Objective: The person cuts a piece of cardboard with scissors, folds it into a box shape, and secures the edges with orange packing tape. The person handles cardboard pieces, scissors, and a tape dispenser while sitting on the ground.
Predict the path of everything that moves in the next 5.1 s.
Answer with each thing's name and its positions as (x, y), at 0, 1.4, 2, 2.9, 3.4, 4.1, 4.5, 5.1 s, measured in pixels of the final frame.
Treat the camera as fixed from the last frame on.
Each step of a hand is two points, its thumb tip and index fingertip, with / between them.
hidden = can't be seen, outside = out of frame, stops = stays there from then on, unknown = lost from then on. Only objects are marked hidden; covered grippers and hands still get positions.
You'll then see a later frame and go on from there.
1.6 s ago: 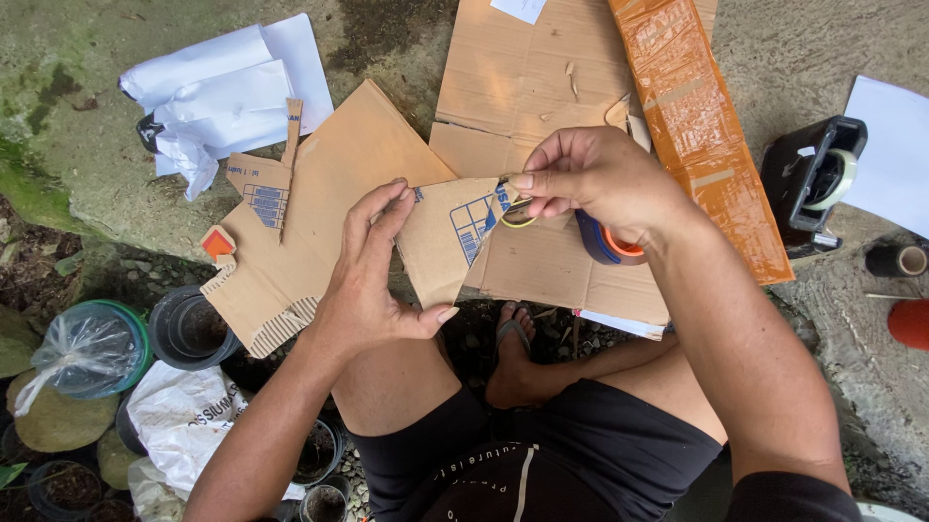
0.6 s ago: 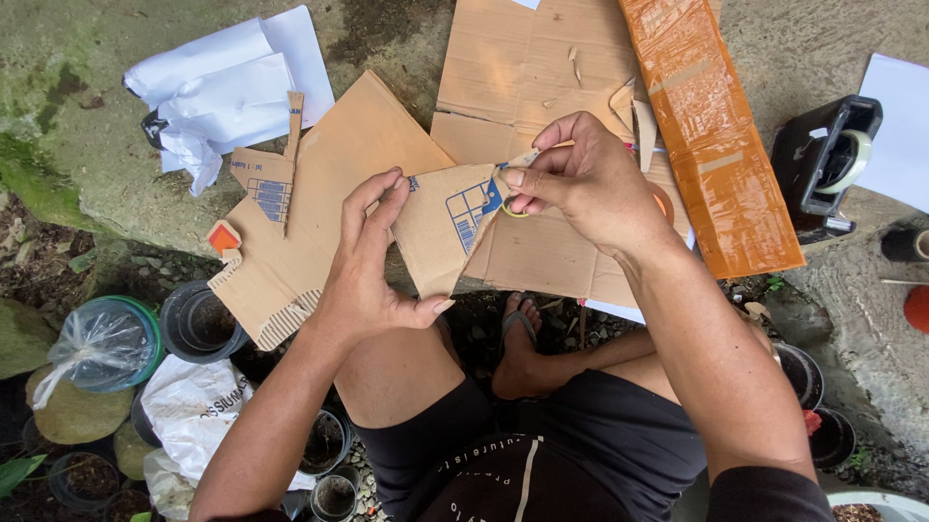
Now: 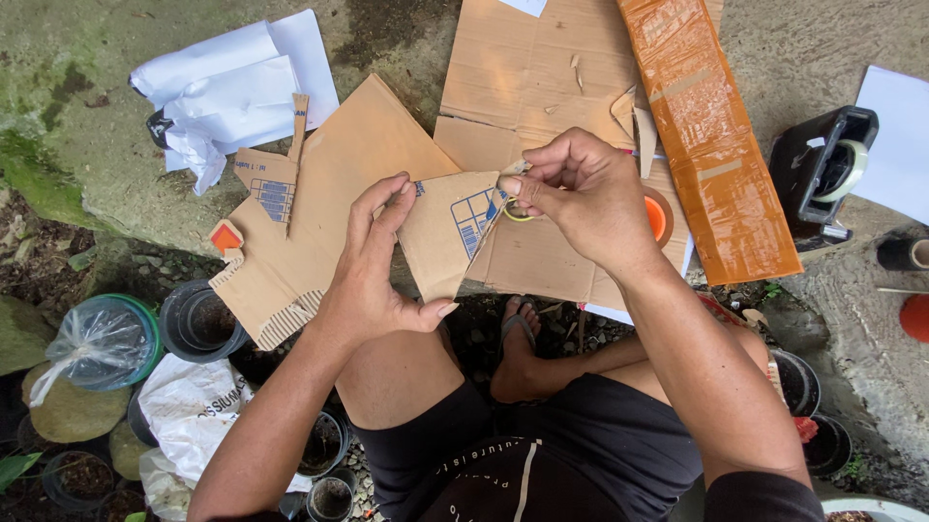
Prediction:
left hand: (458, 306)/(408, 186) (458, 307)/(407, 189) (452, 308)/(403, 188) (464, 330)/(405, 186) (463, 327)/(410, 189) (463, 326)/(411, 189) stops
right hand: (514, 181)/(529, 167) (499, 216)/(499, 206) (511, 215)/(508, 204) (486, 279)/(486, 159) (467, 287)/(494, 160) (524, 188)/(516, 164) (517, 192)/(511, 164) (511, 196)/(518, 153)

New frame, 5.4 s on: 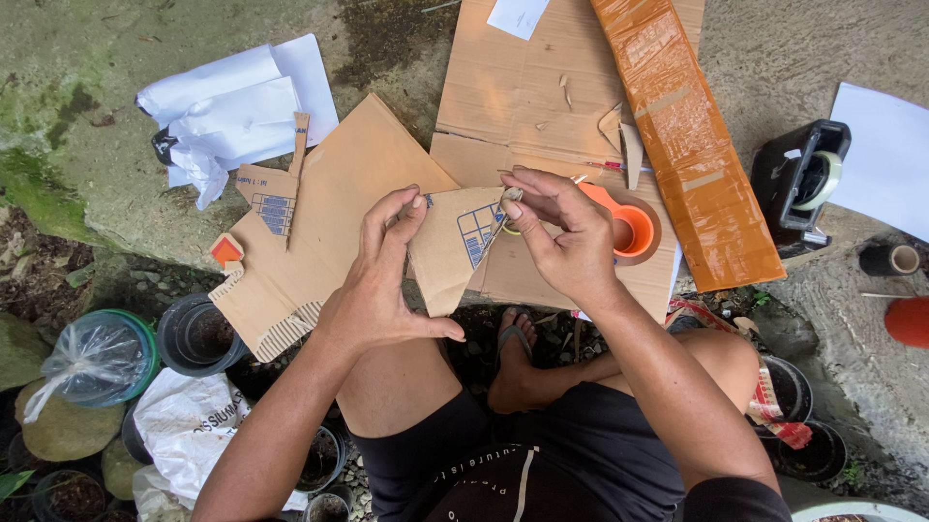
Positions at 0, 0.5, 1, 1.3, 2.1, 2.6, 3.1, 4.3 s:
small folded cardboard box with blue print: (456, 242) (454, 243) (449, 243) (448, 245) (420, 247) (419, 245) (424, 259) (431, 256)
left hand: (464, 341)/(420, 200) (458, 313)/(419, 198) (451, 306)/(420, 199) (451, 307)/(420, 198) (456, 339)/(398, 189) (458, 326)/(404, 197) (451, 302)/(400, 200) (460, 307)/(400, 181)
right hand: (511, 208)/(517, 173) (508, 213)/(512, 183) (498, 237)/(495, 195) (496, 243)/(495, 196) (457, 303)/(445, 272) (458, 293)/(444, 264) (455, 285)/(436, 267) (451, 277)/(434, 251)

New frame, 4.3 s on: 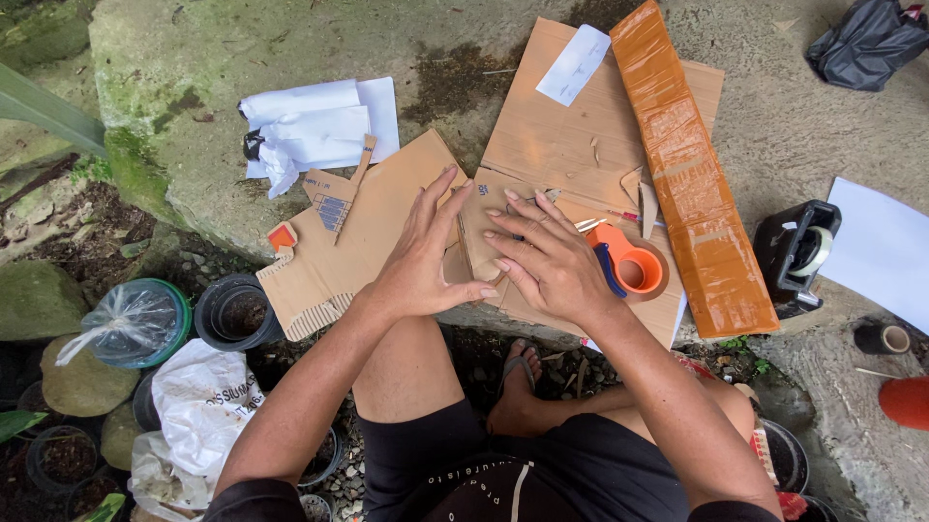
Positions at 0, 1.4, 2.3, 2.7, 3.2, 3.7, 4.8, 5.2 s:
orange and blue packing tape dispenser: (627, 264) (608, 389) (525, 435) (524, 421) (561, 429) (566, 438) (544, 396) (530, 373)
left hand: (495, 296)/(467, 185) (490, 346)/(512, 305) (491, 379)/(499, 390) (494, 362)/(501, 357) (482, 116)/(470, 125) (493, 153)/(488, 156) (501, 199)/(496, 203) (497, 218)/(497, 223)
right hand: (495, 265)/(486, 240) (571, 440)/(612, 376) (500, 483)/(535, 429) (494, 466)/(538, 425) (523, 473)/(564, 431) (533, 476)/(563, 438) (522, 416)/(538, 410) (511, 385)/(529, 377)

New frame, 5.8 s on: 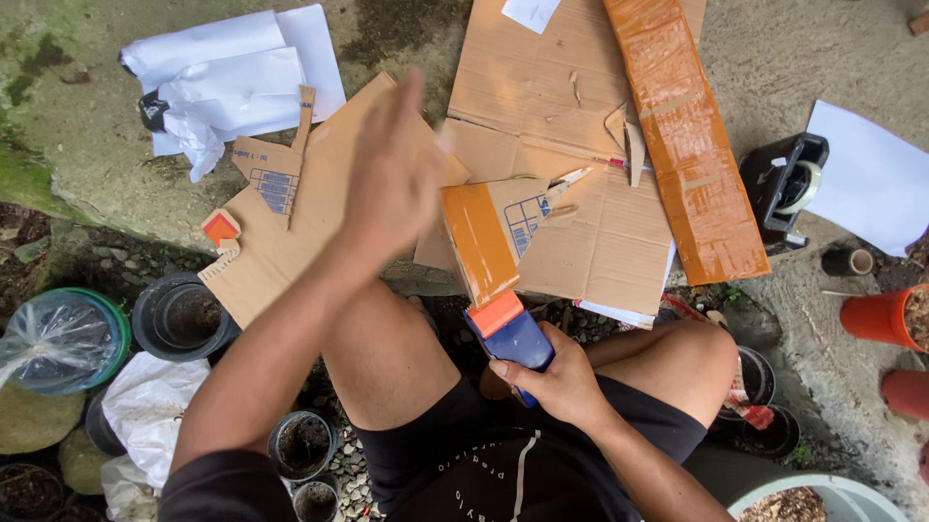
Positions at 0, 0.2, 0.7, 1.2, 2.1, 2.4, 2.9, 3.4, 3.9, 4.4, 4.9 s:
orange and blue packing tape dispenser: (511, 338) (515, 338) (534, 368) (540, 347) (576, 337) (551, 331) (598, 311) (618, 201) (629, 212) stops
left hand: (450, 148)/(420, 79) (537, 288)/(518, 170) (523, 291)/(505, 165) (483, 285)/(504, 163) (490, 211)/(468, 161) (477, 209)/(470, 164) (506, 254)/(470, 166) (503, 231)/(458, 153) (500, 235)/(457, 159) (504, 240)/(512, 165) (518, 228)/(541, 183)
right hand: (498, 364)/(516, 347) (496, 365)/(513, 351) (527, 386)/(548, 371) (515, 314)/(526, 336) (590, 397)/(580, 300) (561, 378)/(559, 285) (611, 345)/(625, 276) (586, 219)/(627, 195) (479, 296)/(473, 300) (484, 308)/(477, 302) (487, 318)/(479, 305)

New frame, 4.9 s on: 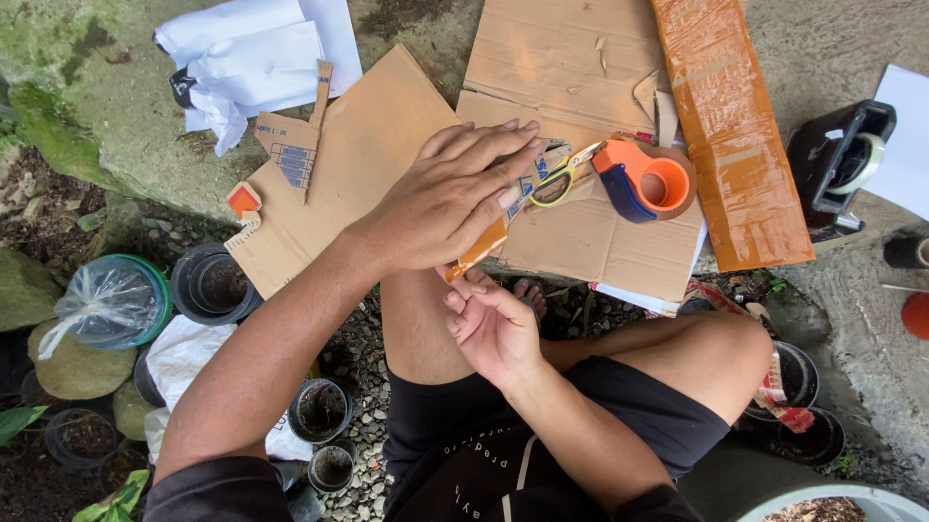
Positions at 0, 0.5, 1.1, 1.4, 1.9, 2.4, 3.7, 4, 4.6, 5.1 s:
small folded cardboard box with blue print: (486, 200) (486, 200) (486, 200) (486, 200) (486, 200) (486, 200) (490, 213) (494, 219) (490, 211) (471, 207)
left hand: (507, 193)/(536, 145) (512, 195)/(540, 152) (513, 200)/(540, 145) (510, 203)/(539, 143) (491, 277)/(531, 151) (490, 282)/(520, 147) (468, 170)/(465, 91) (428, 161)/(473, 160) (431, 183)/(452, 162) (412, 198)/(412, 123)
right hand: (479, 288)/(473, 275) (477, 285)/(481, 281) (493, 289)/(493, 296) (499, 302)/(495, 310) (482, 283)/(478, 290) (479, 282)/(477, 285) (453, 284)/(460, 263) (455, 294)/(464, 277) (462, 312)/(487, 275) (601, 196)/(638, 188)

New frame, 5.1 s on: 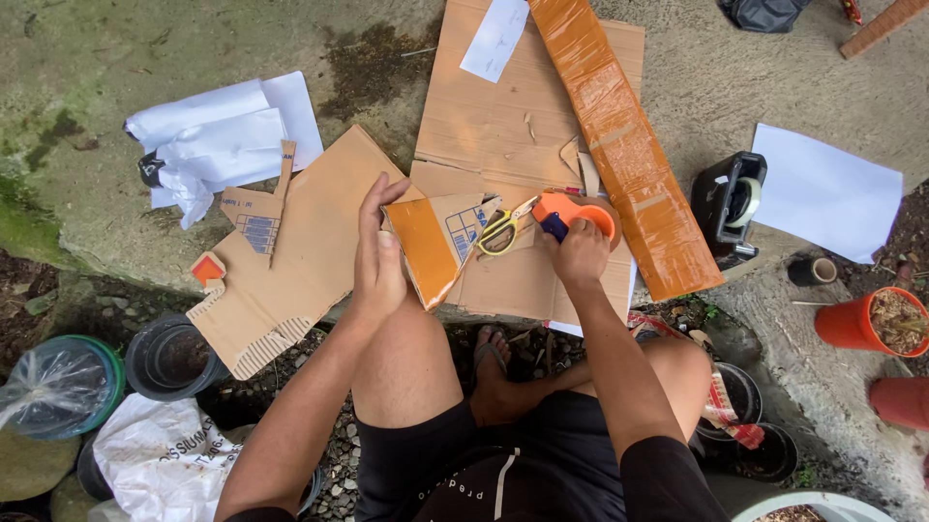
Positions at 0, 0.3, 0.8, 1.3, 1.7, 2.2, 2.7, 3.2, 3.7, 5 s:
orange and blue packing tape dispenser: (576, 219) (583, 241) (559, 352) (539, 358) (508, 308) (497, 307) (497, 309) (498, 307) (513, 332) (549, 326)
left hand: (386, 232)/(381, 177) (379, 260)/(371, 202) (534, 315)/(531, 323) (481, 245)/(474, 245) (455, 182)/(444, 185) (458, 182)/(447, 186) (456, 200)/(446, 204) (462, 214)/(472, 165) (471, 242)/(486, 184) (474, 258)/(457, 195)
right hand: (545, 235)/(574, 226) (570, 260)/(591, 247) (556, 399)/(575, 359) (542, 381)/(549, 358) (524, 305)/(515, 306) (516, 302)/(509, 316) (511, 295)/(511, 316) (512, 298)/(509, 314) (528, 338)/(519, 335) (541, 316)/(544, 330)

